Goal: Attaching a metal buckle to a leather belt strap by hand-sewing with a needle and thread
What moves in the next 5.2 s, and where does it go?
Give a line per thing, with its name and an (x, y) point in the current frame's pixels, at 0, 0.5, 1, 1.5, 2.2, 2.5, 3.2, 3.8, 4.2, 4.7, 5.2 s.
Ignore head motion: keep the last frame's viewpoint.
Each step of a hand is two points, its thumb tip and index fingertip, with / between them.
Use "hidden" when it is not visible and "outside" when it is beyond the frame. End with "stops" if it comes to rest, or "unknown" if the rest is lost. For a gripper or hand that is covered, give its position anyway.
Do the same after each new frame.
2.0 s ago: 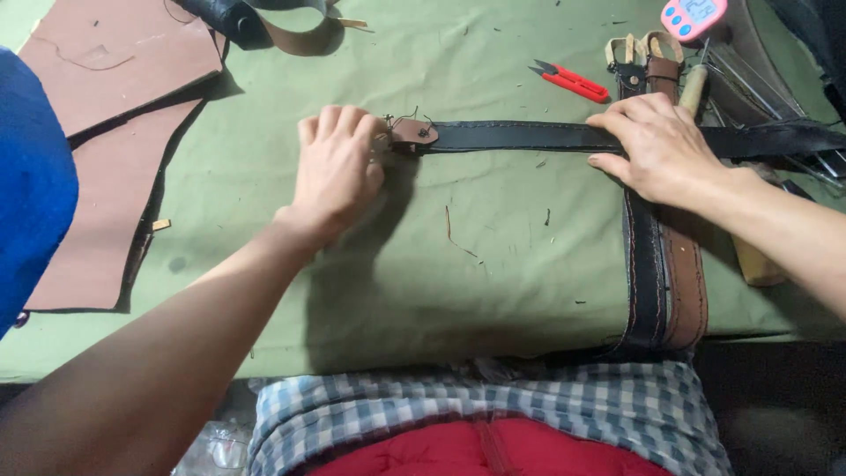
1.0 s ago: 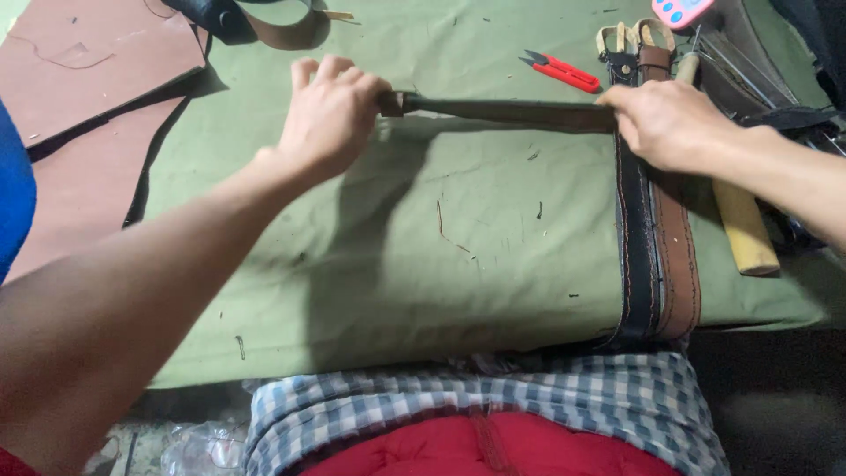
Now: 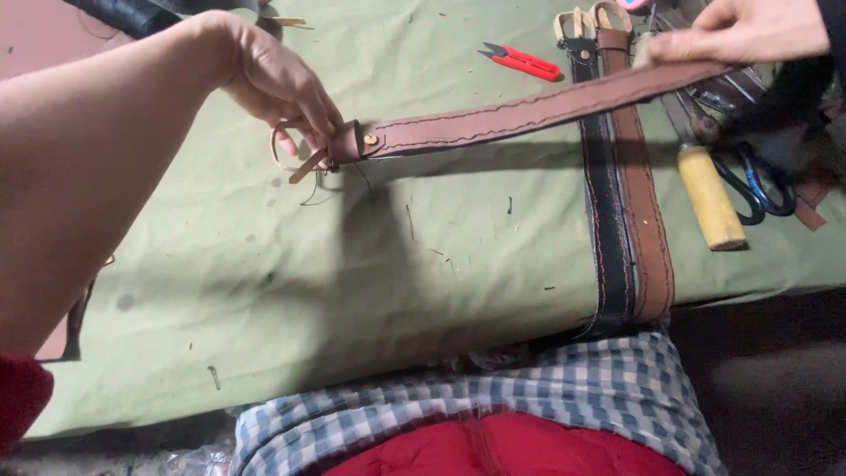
brown and black leather belt with buckle: (531, 112) (524, 146) (533, 134) (528, 131) (530, 131) (528, 130) (533, 133) stops
left hand: (328, 139)/(338, 157) (334, 110)/(353, 111) (294, 105)/(305, 97) (290, 116)/(298, 100) (301, 125)/(302, 119) (299, 116)/(301, 99) (289, 110)/(306, 104) (306, 115)/(299, 101) (300, 109)/(299, 109) (313, 151)/(307, 143) (293, 98)/(289, 105)
right hand: (655, 46)/(715, 72) (604, 116)/(640, 93) (403, 120)/(393, 104) (389, 127)/(377, 111) (392, 135)/(387, 115) (391, 135)/(387, 115) (393, 138)/(387, 119) (393, 137)/(386, 118) (392, 136)/(386, 118) (397, 143)/(387, 118) (391, 139)/(387, 120)

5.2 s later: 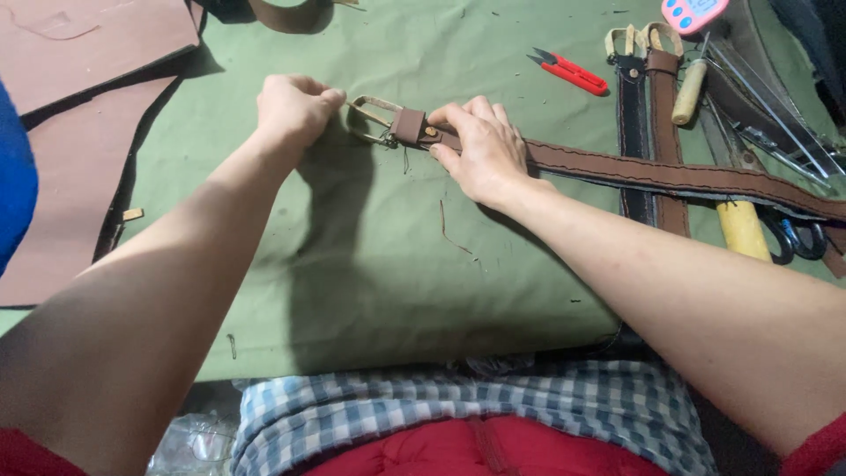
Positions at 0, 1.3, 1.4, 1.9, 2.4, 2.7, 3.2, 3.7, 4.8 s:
brown and black leather belt with buckle: (576, 163) (571, 158) (570, 156) (560, 151) (553, 147) (554, 147) (391, 133) (391, 132) (564, 156)
left hand: (340, 93)/(334, 99) (344, 112)/(337, 113) (345, 111)/(342, 112) (347, 123)/(343, 115) (340, 120)/(345, 116) (340, 116)/(345, 111) (338, 118)/(347, 113) (344, 110)/(346, 113) (331, 117)/(356, 102)
right hand: (433, 147)/(431, 128) (384, 136)/(401, 97) (377, 139)/(398, 100) (374, 107)/(376, 110) (382, 120)/(385, 123) (385, 124)/(385, 124) (388, 125)/(385, 124) (372, 105)/(387, 104) (409, 142)/(408, 114)

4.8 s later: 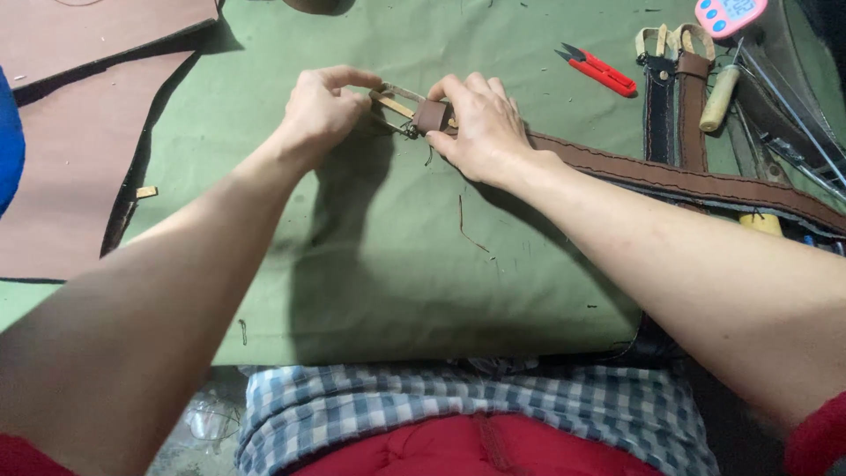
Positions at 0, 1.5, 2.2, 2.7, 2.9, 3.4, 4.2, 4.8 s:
left hand: (355, 105)/(381, 91) (373, 111)/(364, 94) (362, 104)/(372, 94) (360, 108)/(370, 97) (366, 106)/(370, 98) (381, 119)/(377, 86) (363, 106)/(374, 93) (365, 107)/(374, 95)
right hand: (432, 135)/(433, 106) (428, 138)/(433, 93) (426, 136)/(425, 104) (426, 137)/(427, 100) (422, 137)/(432, 94) (409, 139)/(426, 101) (410, 132)/(424, 98) (411, 135)/(427, 89)

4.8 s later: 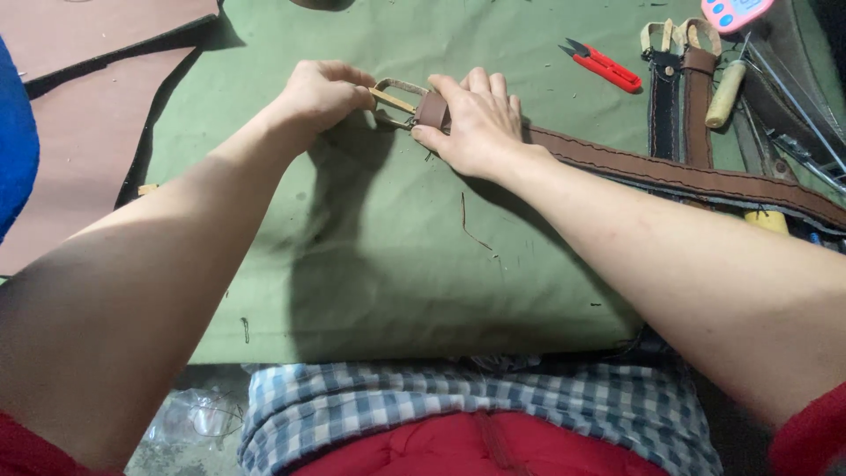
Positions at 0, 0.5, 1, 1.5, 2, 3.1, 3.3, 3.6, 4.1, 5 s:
left hand: (367, 103)/(376, 91) (364, 88)/(368, 92) (370, 91)/(362, 96) (366, 89)/(354, 94) (371, 88)/(357, 94) (337, 124)/(358, 125) (372, 83)/(366, 107) (382, 86)/(352, 93) (379, 80)/(360, 89) (375, 87)/(354, 91)
right hand: (413, 132)/(430, 85) (422, 135)/(437, 89) (424, 133)/(437, 91) (425, 127)/(436, 96) (427, 129)/(437, 96) (435, 132)/(442, 96) stops

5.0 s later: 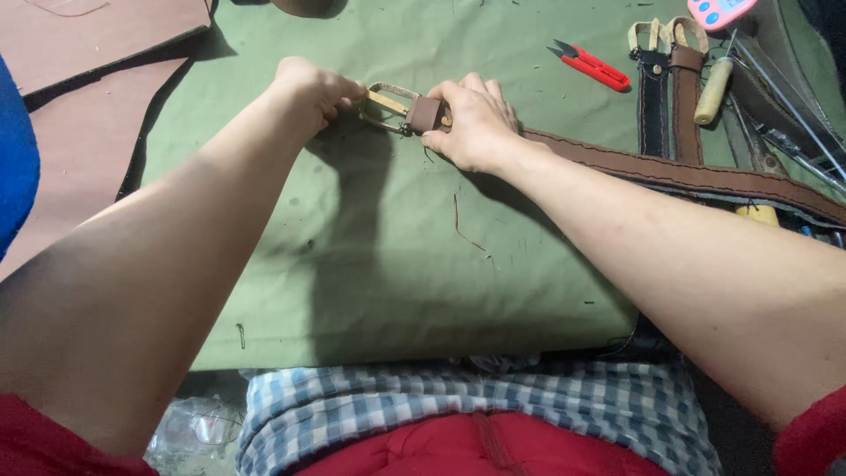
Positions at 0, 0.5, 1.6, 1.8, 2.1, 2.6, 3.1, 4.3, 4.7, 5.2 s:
brown and black leather belt with buckle: (592, 157) (593, 157) (595, 153) (596, 153) (607, 147) (603, 161) (601, 162) (606, 166) (593, 157) (591, 156)
left hand: (365, 94)/(343, 99) (375, 97)/(348, 103) (352, 97)/(349, 103) (352, 97)/(352, 98) (351, 103)/(355, 104) (356, 135)/(352, 122) (361, 136)/(351, 130) (362, 73)/(357, 121) (361, 98)/(358, 108) (374, 99)/(352, 108)
right hand: (425, 136)/(429, 104) (424, 138)/(426, 71) (425, 126)/(415, 100) (423, 126)/(422, 93) (463, 97)/(451, 74) (469, 149)/(471, 112) (466, 142)/(468, 112) (466, 131)/(464, 130) (435, 137)/(452, 106) (432, 135)/(449, 106)

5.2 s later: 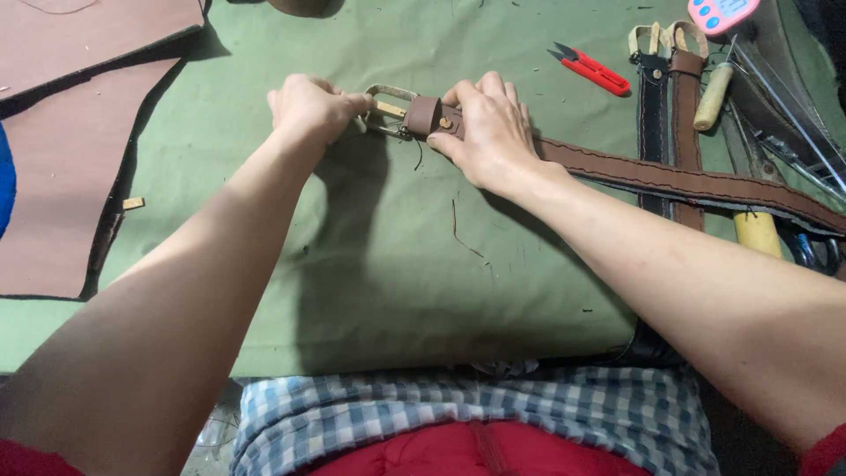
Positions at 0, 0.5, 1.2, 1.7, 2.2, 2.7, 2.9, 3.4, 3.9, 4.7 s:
brown and black leather belt with buckle: (591, 163) (596, 165) (594, 168) (592, 166) (592, 168) (593, 167) (592, 167) (593, 166) (533, 155) (544, 151)
left hand: (372, 101)/(350, 111) (375, 37)/(378, 80) (392, 83)/(393, 82) (392, 80)/(391, 82) (398, 84)/(389, 82) (395, 80)/(396, 81) (399, 77)/(392, 76) (398, 86)/(398, 85) stops
right hand: (431, 139)/(448, 110) (440, 111)/(459, 78) (434, 116)/(452, 82) (434, 117)/(452, 84) (434, 117)/(451, 81) (435, 118)/(454, 83) (435, 115)/(453, 83) (435, 118)/(452, 84) (416, 71)/(422, 41) (395, 70)/(410, 81)

